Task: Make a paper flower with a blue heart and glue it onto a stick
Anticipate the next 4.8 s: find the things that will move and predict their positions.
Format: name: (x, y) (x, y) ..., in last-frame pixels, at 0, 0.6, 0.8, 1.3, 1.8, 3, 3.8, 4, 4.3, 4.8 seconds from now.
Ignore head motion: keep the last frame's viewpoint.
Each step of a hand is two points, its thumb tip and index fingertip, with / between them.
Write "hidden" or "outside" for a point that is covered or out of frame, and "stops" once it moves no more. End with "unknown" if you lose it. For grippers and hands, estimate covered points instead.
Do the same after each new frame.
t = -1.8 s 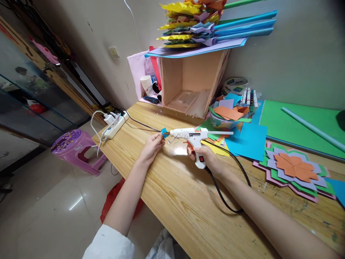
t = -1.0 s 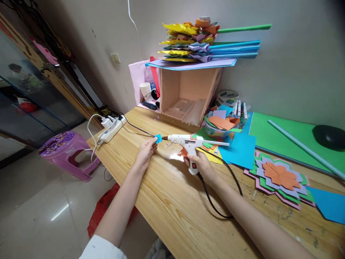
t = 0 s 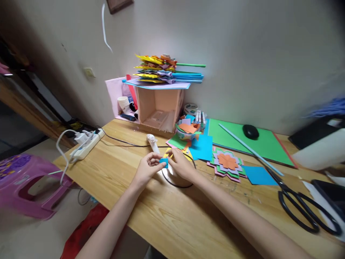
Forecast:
small blue paper heart: (164, 163) (254, 183) (253, 182) (259, 190) (260, 193) (260, 193) (261, 189) (259, 188) (258, 188) (244, 173)
black scissors: (294, 198) (294, 198) (294, 198) (294, 198) (294, 198) (294, 198) (294, 198) (294, 198) (294, 198) (289, 193)
left hand: (166, 163)/(161, 158) (258, 185)/(251, 180) (256, 184)/(252, 183) (259, 192)/(262, 190) (255, 191)/(260, 192) (263, 197)/(261, 195) (264, 192)/(255, 188) (262, 190)/(255, 185) (264, 191)/(255, 187) (252, 175)/(241, 175)
right hand: (168, 158)/(166, 157) (268, 185)/(264, 189) (269, 188)/(265, 190) (270, 196)/(264, 193) (275, 201)/(272, 202) (275, 195)/(271, 188) (282, 189)/(278, 195) (278, 189)/(273, 195) (277, 188)/(273, 195) (296, 201)/(305, 198)

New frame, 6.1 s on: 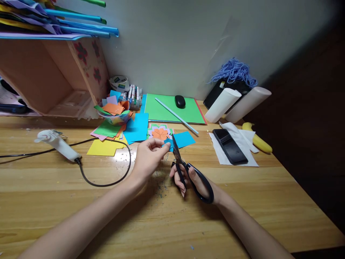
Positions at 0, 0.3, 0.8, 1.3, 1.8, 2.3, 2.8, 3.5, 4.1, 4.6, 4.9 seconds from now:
small blue paper heart: (169, 145) (168, 145) (168, 145) (168, 145) (167, 144) (168, 142) (152, 127) (147, 126) (147, 125) (164, 141) (166, 164)
black scissors: (183, 168) (183, 167) (182, 168) (183, 170) (182, 168) (187, 163) (162, 153) (145, 151) (147, 151) (179, 150) (191, 150)
left hand: (173, 143)/(166, 148) (172, 144)/(166, 148) (171, 143)/(166, 148) (172, 144)/(166, 149) (171, 143)/(165, 149) (171, 142)/(168, 144) (155, 127)/(152, 129) (151, 126)/(147, 128) (150, 125)/(148, 128) (168, 142)/(164, 146) (167, 155)/(164, 150)
right hand: (190, 168)/(171, 177) (191, 167)/(170, 177) (192, 163)/(168, 178) (186, 172)/(177, 180) (178, 174)/(182, 177) (200, 158)/(178, 173) (169, 151)/(152, 161) (155, 147)/(147, 168) (148, 153)/(146, 161) unknown

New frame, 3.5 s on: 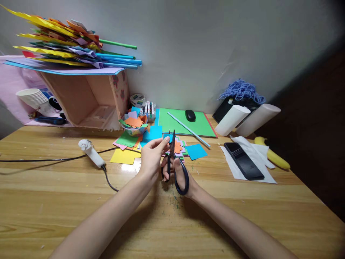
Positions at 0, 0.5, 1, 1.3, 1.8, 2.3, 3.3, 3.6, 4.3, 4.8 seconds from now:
small blue paper heart: (168, 138) (169, 138) (182, 152) (182, 175) (182, 175) (182, 175) (184, 174) (183, 175) (180, 177) (180, 177)
black scissors: (172, 160) (174, 160) (196, 161) (206, 161) (199, 167) (204, 163) (218, 158) (219, 155) (220, 161) (220, 161)
left hand: (172, 139)/(167, 140) (171, 138)/(168, 140) (186, 153)/(182, 156) (183, 165)/(179, 161) (189, 162)/(187, 165) (162, 136)/(161, 138) (184, 178)/(181, 173) (182, 175)/(183, 170) (103, 166)/(94, 167) (99, 171)/(95, 170)
right hand: (176, 158)/(167, 177) (170, 162)/(166, 170) unknown

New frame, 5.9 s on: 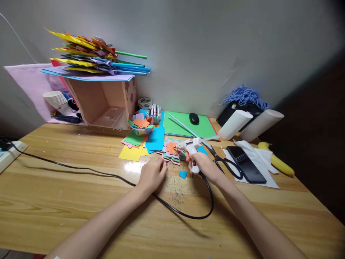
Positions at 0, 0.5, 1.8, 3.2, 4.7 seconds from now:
white hot glue gun: (192, 148) (191, 148) (171, 138) (75, 148) (76, 148)
small blue paper heart: (183, 174) (183, 174) hidden (182, 174) (173, 147)
left hand: (164, 163)/(165, 168) (164, 163)/(165, 168) (161, 167)/(163, 171) (81, 161)/(78, 163) (170, 164)/(173, 155)
right hand: (190, 155)/(187, 161) (190, 155)/(190, 162) (164, 150)/(160, 149) (185, 173)/(186, 172) (174, 145)/(174, 146)

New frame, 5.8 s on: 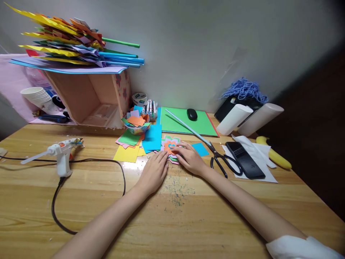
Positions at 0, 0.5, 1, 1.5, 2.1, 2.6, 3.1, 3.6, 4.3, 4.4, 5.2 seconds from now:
small blue paper heart: (171, 146) (171, 147) (171, 147) (171, 147) (171, 147) (171, 147) (171, 147) (180, 145) (178, 164) (178, 163) (195, 149)
layered multicolor paper flower: (170, 148) (170, 148) (170, 148) (170, 148) (170, 148) (170, 148) (170, 150) (178, 146) (174, 163) (174, 162) (190, 150)
right hand: (177, 156)/(171, 151) (180, 154)/(173, 151) (178, 155)/(172, 148) (175, 158)/(169, 149) (172, 156)/(166, 148) (171, 155)/(167, 153) (178, 147)/(178, 148) (190, 145)/(189, 143) (201, 150)/(196, 152) (207, 147)/(203, 147) (202, 153)/(197, 151)

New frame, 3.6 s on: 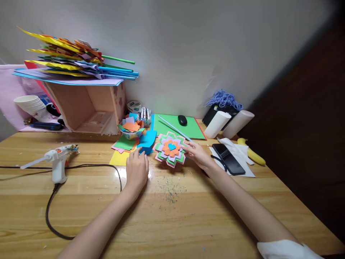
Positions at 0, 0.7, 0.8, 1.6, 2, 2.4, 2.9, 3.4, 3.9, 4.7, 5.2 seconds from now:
small blue paper heart: (171, 147) (171, 164) (170, 163) (185, 150) (177, 158) (172, 165) (171, 165) (182, 150) (180, 152) (180, 150) (177, 155)
layered multicolor paper flower: (171, 149) (169, 164) (169, 164) (182, 152) (175, 160) (172, 166) (171, 166) (179, 152) (177, 153) (177, 153) (175, 155)
left hand: (147, 156)/(147, 153) (168, 168)/(163, 168) (167, 167)/(162, 167) (141, 150)/(144, 151) (145, 151)/(149, 141) (159, 164)/(162, 160) (155, 155)/(154, 158) (150, 153)/(150, 158) (172, 174)/(171, 181) (172, 171)/(173, 174) (179, 178)/(175, 184)
right hand: (180, 147)/(180, 145) (190, 151)/(187, 153) (195, 148)/(193, 149) (191, 153)/(187, 152) (183, 161)/(180, 157) (179, 167)/(177, 164) (179, 167)/(177, 163) (186, 157)/(183, 153) (183, 159)/(181, 154) (182, 159)/(179, 155) (178, 164)/(178, 158)

